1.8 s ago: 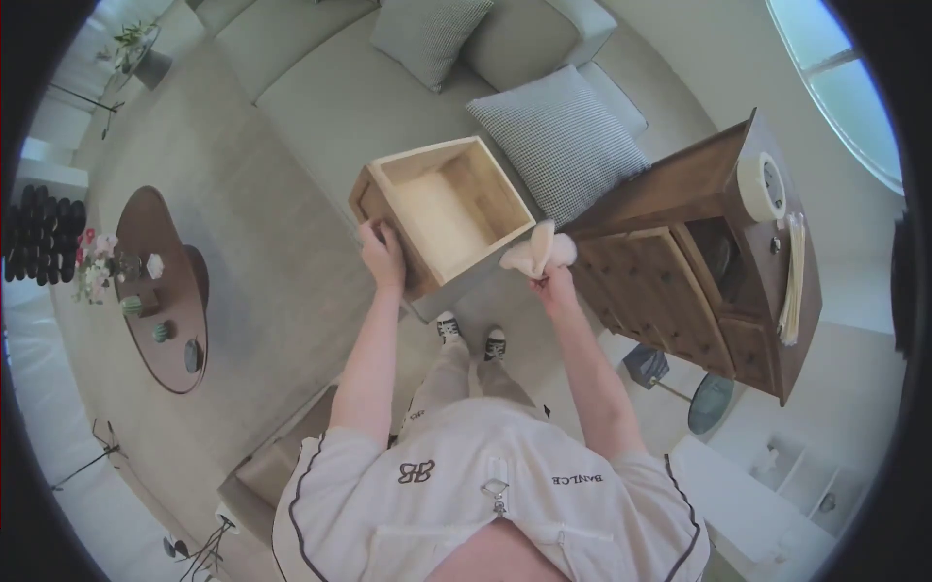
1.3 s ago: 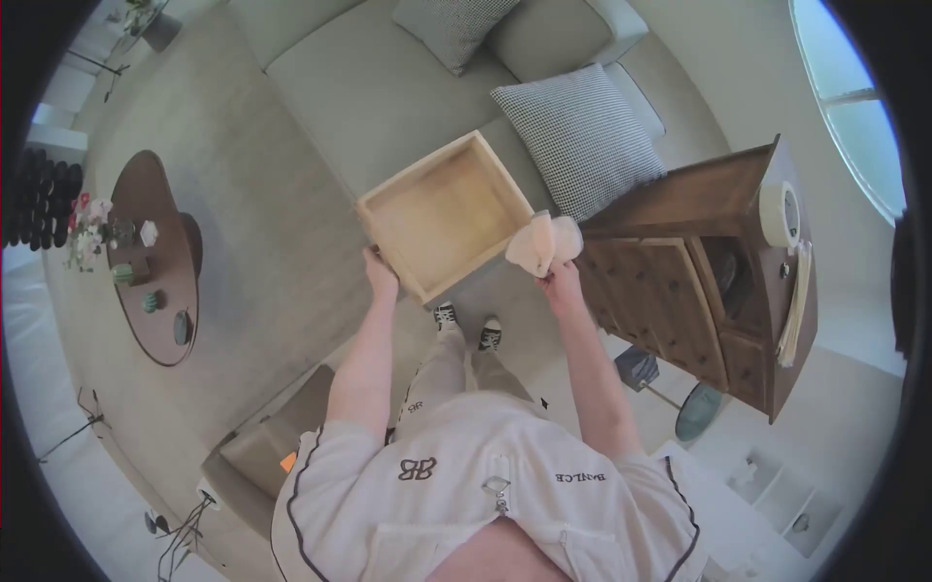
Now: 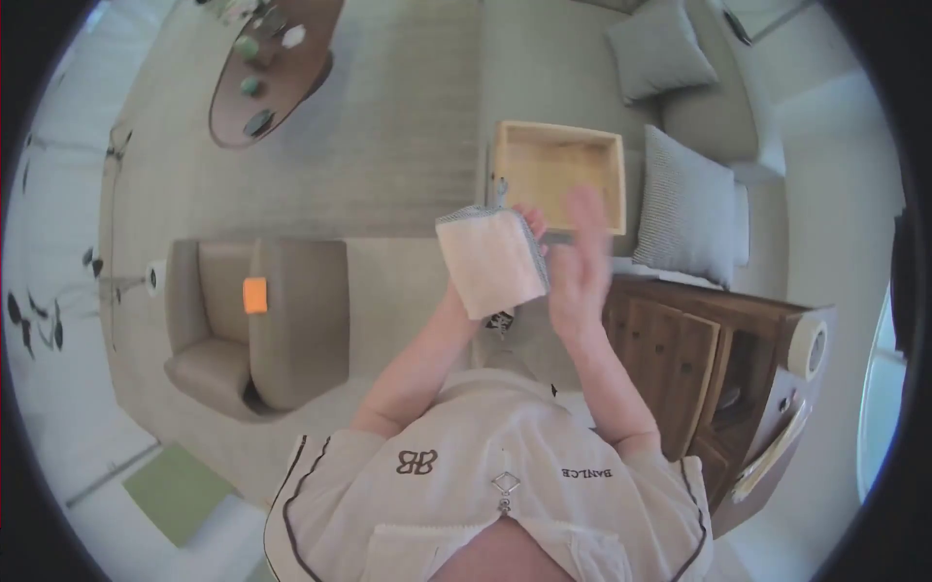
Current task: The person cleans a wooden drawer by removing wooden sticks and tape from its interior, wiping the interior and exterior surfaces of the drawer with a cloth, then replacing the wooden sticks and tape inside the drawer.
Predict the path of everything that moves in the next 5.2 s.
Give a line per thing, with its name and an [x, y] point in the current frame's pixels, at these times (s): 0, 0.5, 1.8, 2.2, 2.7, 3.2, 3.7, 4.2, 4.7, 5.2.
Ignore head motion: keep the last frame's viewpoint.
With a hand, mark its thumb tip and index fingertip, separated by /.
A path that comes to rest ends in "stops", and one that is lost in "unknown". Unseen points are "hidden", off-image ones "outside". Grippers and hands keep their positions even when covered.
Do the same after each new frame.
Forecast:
pale pink cloth: [492, 260] [407, 281] [242, 293] stops
roll of masking tape: [808, 345] [808, 345] [808, 345] [808, 345] [808, 345] [808, 345] [800, 324] [781, 244] [568, 167] [579, 160]
left hand: [522, 227]/[527, 222] [397, 248]/[417, 238] [271, 320]/[279, 321] [349, 314]/[353, 311] [401, 195]/[414, 199] [521, 192]/[523, 194] [488, 157]/[490, 159] [447, 187]/[448, 190] [489, 207]/[476, 206] [491, 207]/[477, 208]
right hand: [551, 245]/[552, 207] [426, 321]/[402, 298] [384, 339]/[389, 330] [430, 327]/[437, 316] [706, 358]/[710, 346] [777, 420]/[780, 420] [787, 347]/[796, 334] [764, 280]/[769, 270] [567, 189]/[564, 185] [572, 193]/[571, 182]

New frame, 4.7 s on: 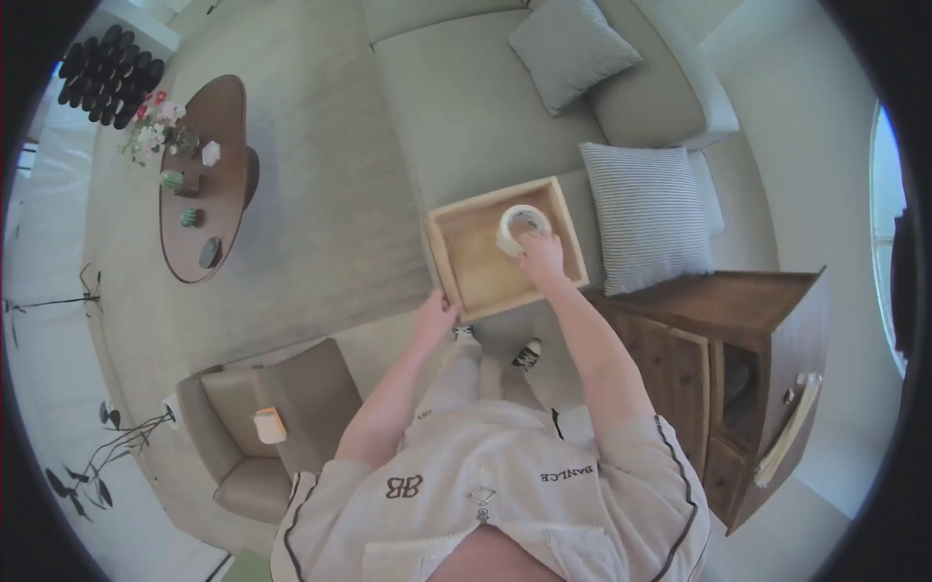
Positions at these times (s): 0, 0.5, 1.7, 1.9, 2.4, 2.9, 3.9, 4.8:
roll of masking tape: [523, 230] [532, 213] stops
small beige piece: [789, 358] [789, 358] [789, 358] [789, 358] [789, 358] [788, 361] [553, 245] [543, 228]
left hand: [458, 301]/[446, 301] [460, 302]/[448, 306] [421, 284]/[404, 284] [410, 299]/[397, 299] [418, 286]/[411, 280] [425, 295]/[421, 286] [413, 314]/[416, 309] [431, 320]/[429, 317]
right hand: [529, 251]/[525, 247] [536, 248]/[531, 237] [784, 373]/[784, 374] [784, 375]/[781, 374] [790, 379]/[788, 377] [796, 369]/[793, 364] [558, 232]/[558, 233] [549, 233]/[549, 229]

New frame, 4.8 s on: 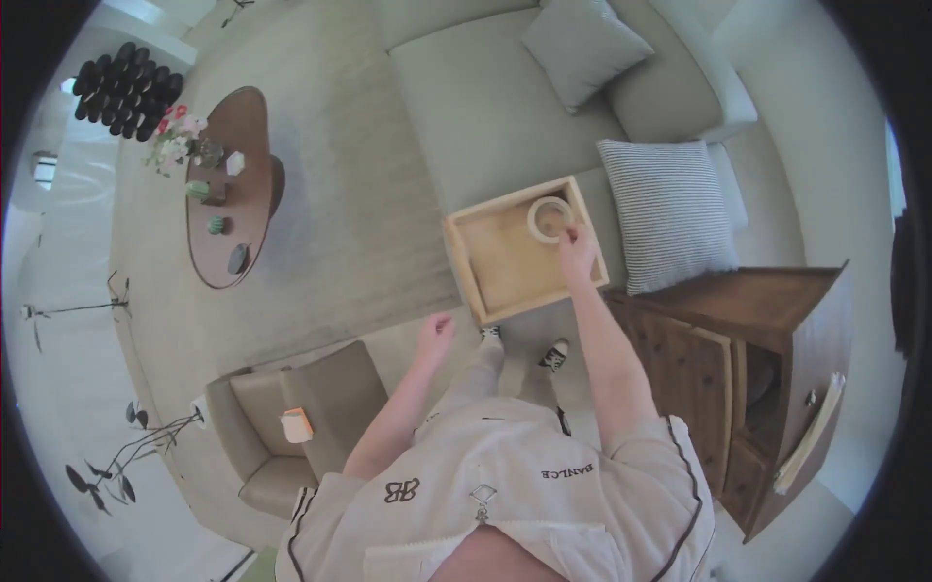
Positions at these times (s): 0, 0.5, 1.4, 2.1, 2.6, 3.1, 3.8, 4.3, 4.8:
small dark shiny round object: [810, 397] [810, 397] [806, 397] [574, 253] [561, 252] stops
bunch of wrapped wooden sticks: [810, 434] [810, 434] [810, 434] [810, 434] [810, 434] [810, 434] [810, 427] [806, 420] [783, 408]
left hand: [451, 321]/[450, 318] [455, 294]/[443, 286] [467, 302]/[459, 296] [457, 292]/[453, 286] [444, 300]/[442, 296] [467, 272]/[459, 266] [498, 276]/[491, 269] [520, 269]/[512, 260] [679, 354]/[682, 337]
right hand: [567, 234]/[567, 230] [768, 359]/[770, 354] [809, 389]/[807, 387] [572, 258]/[577, 249] [570, 258]/[575, 248] [757, 357]/[758, 351] [807, 438]/[802, 443] [793, 429]/[792, 432] [748, 418]/[743, 415]

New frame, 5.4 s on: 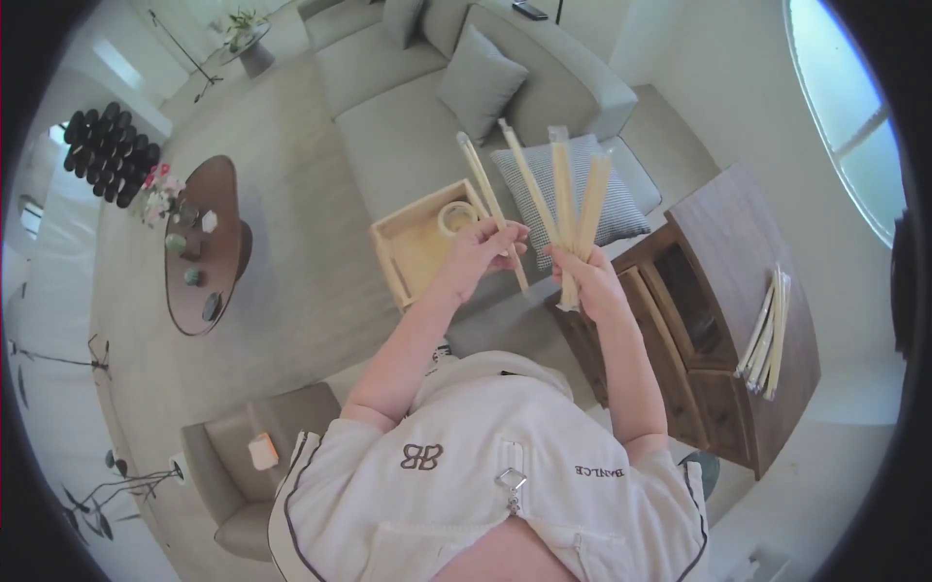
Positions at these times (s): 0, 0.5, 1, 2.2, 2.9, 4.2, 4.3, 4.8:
wooden drawer: [433, 244] [433, 244] [433, 244] [433, 244] [433, 244] [482, 249] [478, 249] [477, 243]
bunch of wrapped wooden sticks: [565, 215] [453, 209] [387, 214] [457, 268] [454, 257] [532, 262] [534, 262] [536, 193]
left hand: [516, 226]/[525, 233] [451, 217]/[457, 223] [394, 219]/[393, 231] [441, 286]/[442, 288] [443, 275]/[447, 277] [438, 216]/[431, 218] [432, 221]/[426, 227] [442, 276]/[434, 285]
right hand: [554, 245]/[545, 250] [452, 238]/[451, 241] [396, 240]/[396, 242] [463, 287]/[469, 284] [462, 280]/[471, 275] [519, 270]/[520, 277] [522, 270]/[525, 276] [530, 215]/[530, 218]

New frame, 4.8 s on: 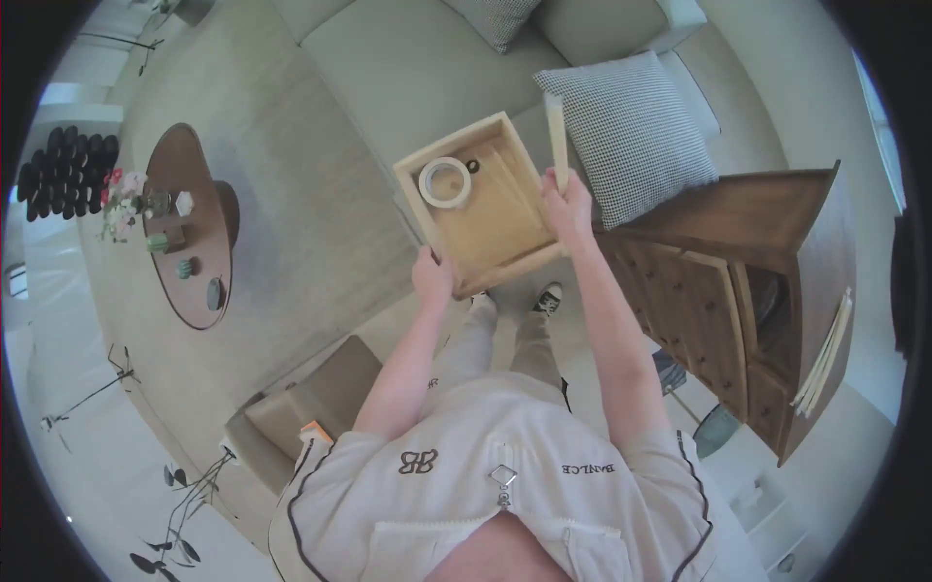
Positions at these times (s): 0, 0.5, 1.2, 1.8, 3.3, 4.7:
wooden drawer: [482, 204] [458, 205] stops
bunch of wrapped wooden sticks: [558, 153] [480, 200] [552, 207] [678, 248] [826, 372] [587, 246]
left hand: [442, 252]/[434, 265] [469, 198]/[477, 203] [482, 194]/[480, 192] [483, 204]/[477, 206] [538, 255]/[535, 234] [518, 226]/[513, 220]
right hand: [549, 178]/[549, 178] [478, 215]/[473, 211] [539, 221]/[536, 215] [674, 261]/[659, 249] [811, 390]/[818, 383] [554, 247]/[563, 236]

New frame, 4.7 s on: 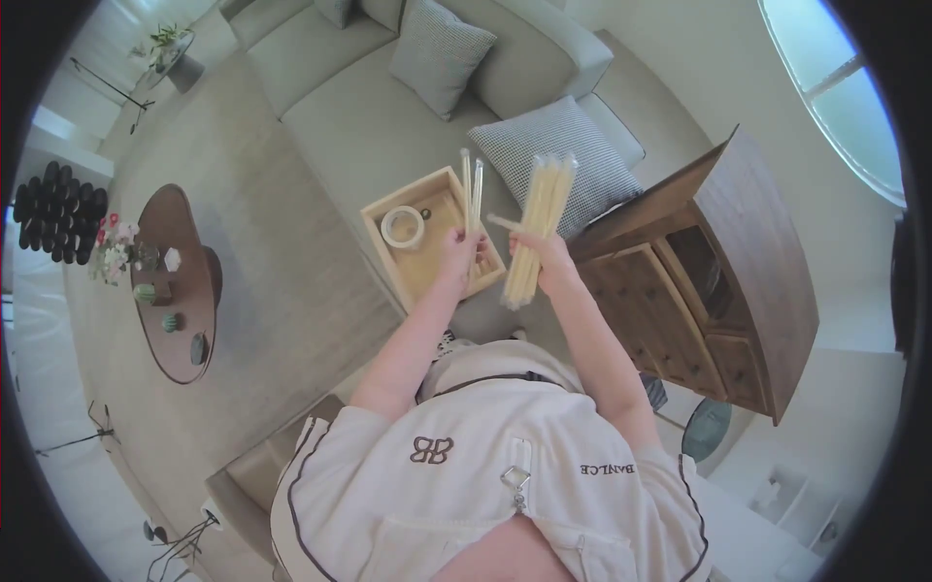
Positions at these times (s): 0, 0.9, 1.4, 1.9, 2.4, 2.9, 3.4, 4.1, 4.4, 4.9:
bunch of wrapped wooden sticks: [537, 230] [527, 231] [537, 235] [579, 236] [596, 255] [557, 234] [538, 244] [510, 250] [497, 247] [502, 234]
few wrapped wooden sticks: [472, 208] [445, 231] [458, 233] hidden hidden hidden hidden hidden hidden hidden
single wrapped wooden stick: [505, 223] [487, 195] [487, 195] [482, 192] [487, 185] [515, 270] [456, 231] hidden hidden hidden
left hand: [482, 233]/[478, 230] [453, 242]/[451, 243] [461, 244]/[461, 239] [508, 215]/[498, 215] [503, 216]/[497, 217] [490, 243]/[500, 232] [448, 213]/[442, 202] [486, 225]/[495, 232] [485, 241]/[478, 249] [464, 226]/[459, 234]
right hand: [512, 233]/[518, 228] [507, 234]/[517, 238] [519, 240]/[529, 246] [556, 254]/[566, 263] [575, 271]/[581, 277] [545, 244]/[532, 229] [520, 250]/[516, 245] [501, 259]/[495, 254] [487, 255]/[487, 249] [487, 242]/[489, 237]

